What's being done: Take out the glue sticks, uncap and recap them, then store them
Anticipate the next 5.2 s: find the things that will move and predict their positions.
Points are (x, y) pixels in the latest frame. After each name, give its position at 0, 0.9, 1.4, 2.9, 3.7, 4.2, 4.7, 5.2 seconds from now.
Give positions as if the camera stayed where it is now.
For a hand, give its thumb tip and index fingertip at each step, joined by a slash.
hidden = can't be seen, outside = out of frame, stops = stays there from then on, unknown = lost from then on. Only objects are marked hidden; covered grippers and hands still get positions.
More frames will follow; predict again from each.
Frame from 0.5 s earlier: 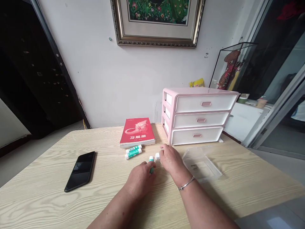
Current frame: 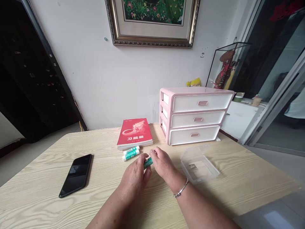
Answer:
green and white glue stick: (148, 163) (140, 159) (146, 167) (131, 163) stops
left hand: (148, 167)/(149, 158) (148, 163)/(149, 159) (153, 170)/(151, 171) (133, 153)/(138, 164) (89, 144)/(106, 182) (104, 138)/(113, 171) (94, 142)/(109, 176) (98, 139)/(111, 170)
right hand: (152, 150)/(150, 156) (152, 148)/(148, 152) (150, 156)/(145, 157) (146, 151)/(144, 161) (159, 133)/(152, 162) (160, 130)/(161, 161) (166, 129)/(164, 160) (164, 128)/(163, 156)

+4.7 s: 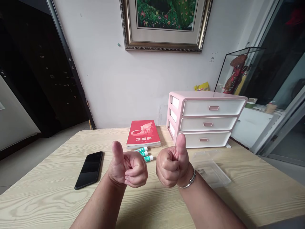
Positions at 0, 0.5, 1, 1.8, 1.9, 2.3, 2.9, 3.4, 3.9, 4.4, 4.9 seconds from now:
green and white glue stick: (141, 150) (141, 150) (141, 150) (141, 150) (141, 150) (141, 150) (141, 150) (143, 150) (143, 153) (147, 148) (157, 152)
white glue stick cap: hidden hidden hidden (169, 164) (169, 164) (169, 164) (169, 162) (165, 156) (151, 168) (161, 150) (165, 148)
left hand: (114, 139)/(126, 172) (117, 137)/(127, 167) (119, 137)/(127, 165) (135, 136)/(135, 153) (139, 141)/(136, 150) (139, 152)/(139, 150) (138, 153)/(141, 151) (141, 153)/(140, 156) (142, 155)/(140, 157) (147, 150)/(145, 149) (156, 156)/(153, 155)
right hand: (178, 132)/(177, 162) (176, 131)/(175, 158) (174, 131)/(173, 157) (161, 132)/(162, 147) (160, 136)/(163, 146) (169, 156)/(167, 155) (168, 164)/(166, 161) (162, 157)/(161, 154) (148, 172)/(146, 168) (159, 150)/(158, 146) (164, 147)/(162, 142)

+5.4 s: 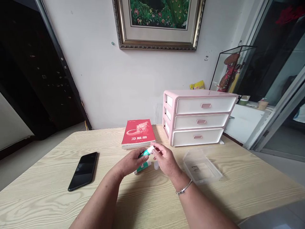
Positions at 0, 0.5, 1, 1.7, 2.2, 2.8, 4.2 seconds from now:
green and white glue stick: (145, 153) (145, 156) (150, 155) (137, 148) (136, 150) (135, 151) (132, 150)
green and white glue stick: (136, 157) (136, 157) (136, 157) (136, 157) (136, 157) (136, 157) (148, 154)
white glue stick cap: (157, 157) (157, 157) (157, 157) (157, 157) (157, 157) (158, 156) (156, 145)
white glue stick cap: (151, 149) (151, 152) (154, 154) hidden hidden (138, 150) (138, 148)
left hand: (150, 156)/(150, 156) (150, 157)/(148, 162) (148, 157)/(152, 152) (142, 142)/(137, 155) (132, 140)/(131, 151) (134, 151)/(134, 146) (152, 156)/(150, 158)
right hand: (153, 149)/(150, 143) (152, 150)/(150, 148) (154, 147)/(154, 151) (157, 146)/(155, 150) (163, 143)/(161, 147) (159, 156)/(158, 152) (160, 143)/(159, 140)

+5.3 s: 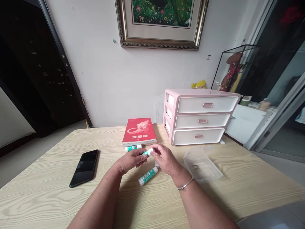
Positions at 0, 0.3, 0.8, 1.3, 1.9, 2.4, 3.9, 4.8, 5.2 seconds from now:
green and white glue stick: (145, 154) (146, 154) (153, 152) (148, 152) (135, 150) (137, 152) hidden hidden (138, 151)
green and white glue stick: (148, 176) (148, 176) (148, 176) (148, 176) (148, 176) (148, 176) (145, 158) (147, 154) (149, 153)
white glue stick cap: (151, 151) (152, 152) (158, 152) (153, 149) (146, 149) (141, 150) hidden hidden hidden
white glue stick cap: (157, 164) (157, 164) (157, 164) (157, 164) (157, 164) (157, 164) (154, 147) (152, 151) (154, 151)
left hand: (149, 155)/(148, 160) (151, 155)/(149, 160) (151, 153)/(154, 150) (150, 154)/(150, 152) (137, 141)/(137, 151) (141, 152)/(136, 153) (150, 151)/(152, 155) (152, 155)/(148, 160) (152, 157)/(153, 152)
right hand: (151, 152)/(150, 149) (152, 149)/(152, 151) (156, 147)/(158, 151) (159, 144)/(158, 149) (161, 144)/(161, 147) (158, 150)/(159, 153) (158, 145)/(156, 144) (153, 148)/(152, 148) (153, 145)/(154, 149)

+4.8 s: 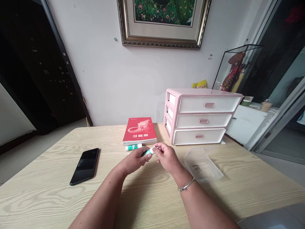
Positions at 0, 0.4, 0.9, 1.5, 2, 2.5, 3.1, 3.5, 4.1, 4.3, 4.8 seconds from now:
green and white glue stick: (148, 153) (150, 152) (142, 152) (136, 151) (134, 150) (142, 155) (140, 157) stops
white glue stick cap: (153, 150) (155, 151) (144, 143) (139, 143) (143, 149) (146, 154) stops
left hand: (152, 155)/(149, 159) (152, 156)/(153, 152) (144, 150)/(147, 149) (137, 140)/(139, 151) (134, 140)/(136, 151) (140, 158)/(141, 157) (134, 148)/(134, 148) (130, 147)/(132, 147) (130, 147)/(132, 145) (132, 149)/(132, 145) (137, 152)/(134, 148)
right hand: (153, 148)/(152, 147) (154, 145)/(154, 149) (161, 142)/(156, 145) (159, 144)/(156, 146) (159, 144)/(156, 147) (159, 144)/(156, 147) (157, 146)/(155, 149) (157, 146)/(154, 149) (156, 147)/(154, 149) (156, 147)/(154, 151) (152, 153)/(151, 156)

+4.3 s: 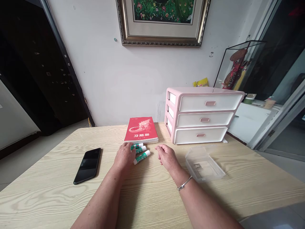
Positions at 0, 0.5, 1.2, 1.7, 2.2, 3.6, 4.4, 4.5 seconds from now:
green and white glue stick: (136, 146) (137, 149) (144, 154) (148, 159) (154, 168) (165, 172) (215, 167) (216, 163)
green and white glue stick: (140, 150) (141, 152) (147, 156) (152, 165) (162, 164) (206, 166) (218, 172) (220, 173)
green and white glue stick: (142, 157) (142, 157) (150, 165) (155, 167) hidden (203, 173) (211, 177) (211, 177)
white glue stick cap: (144, 148) (145, 149) (150, 153) (153, 156) (161, 158) (197, 165) (212, 172) (215, 173)
white glue stick cap: (141, 145) (142, 146) (147, 151) (150, 154) (154, 156) (164, 161) (201, 161) (204, 159)
white glue stick cap: (148, 153) (148, 153) (154, 157) (158, 158) hidden (198, 174) (204, 178) (204, 178)
left hand: (134, 149)/(133, 144) (138, 151)/(136, 148) (146, 161)/(144, 149) (150, 162)/(150, 154) (158, 166)/(157, 157) (165, 170)/(164, 163) (203, 178)/(198, 170) (194, 179)/(194, 173)
right hand: (157, 146)/(155, 150) (154, 153)/(153, 155) (153, 160)/(153, 155) (155, 161)/(156, 155) (160, 167)/(162, 160) (210, 172)/(200, 167) (213, 171)/(205, 161) (216, 167)/(209, 159)

